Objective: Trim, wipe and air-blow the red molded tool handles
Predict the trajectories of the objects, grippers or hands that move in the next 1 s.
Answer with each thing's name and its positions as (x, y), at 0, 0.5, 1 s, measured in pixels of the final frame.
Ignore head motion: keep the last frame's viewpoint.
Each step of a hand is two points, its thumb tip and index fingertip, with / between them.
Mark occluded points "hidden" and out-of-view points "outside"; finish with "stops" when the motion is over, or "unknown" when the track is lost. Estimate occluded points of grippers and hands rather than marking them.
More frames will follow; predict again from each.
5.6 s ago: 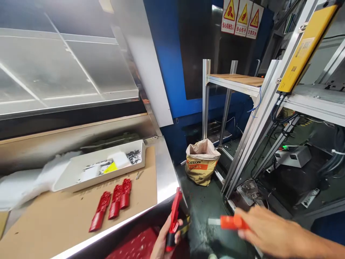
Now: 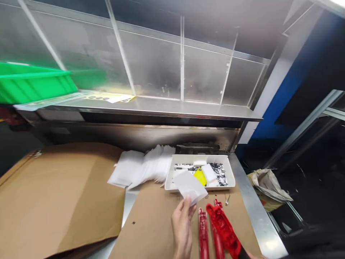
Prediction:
white foam sheet: (190, 186) (262, 224) outside
left hand: (192, 194)/(192, 195) (274, 248)/(252, 218) outside

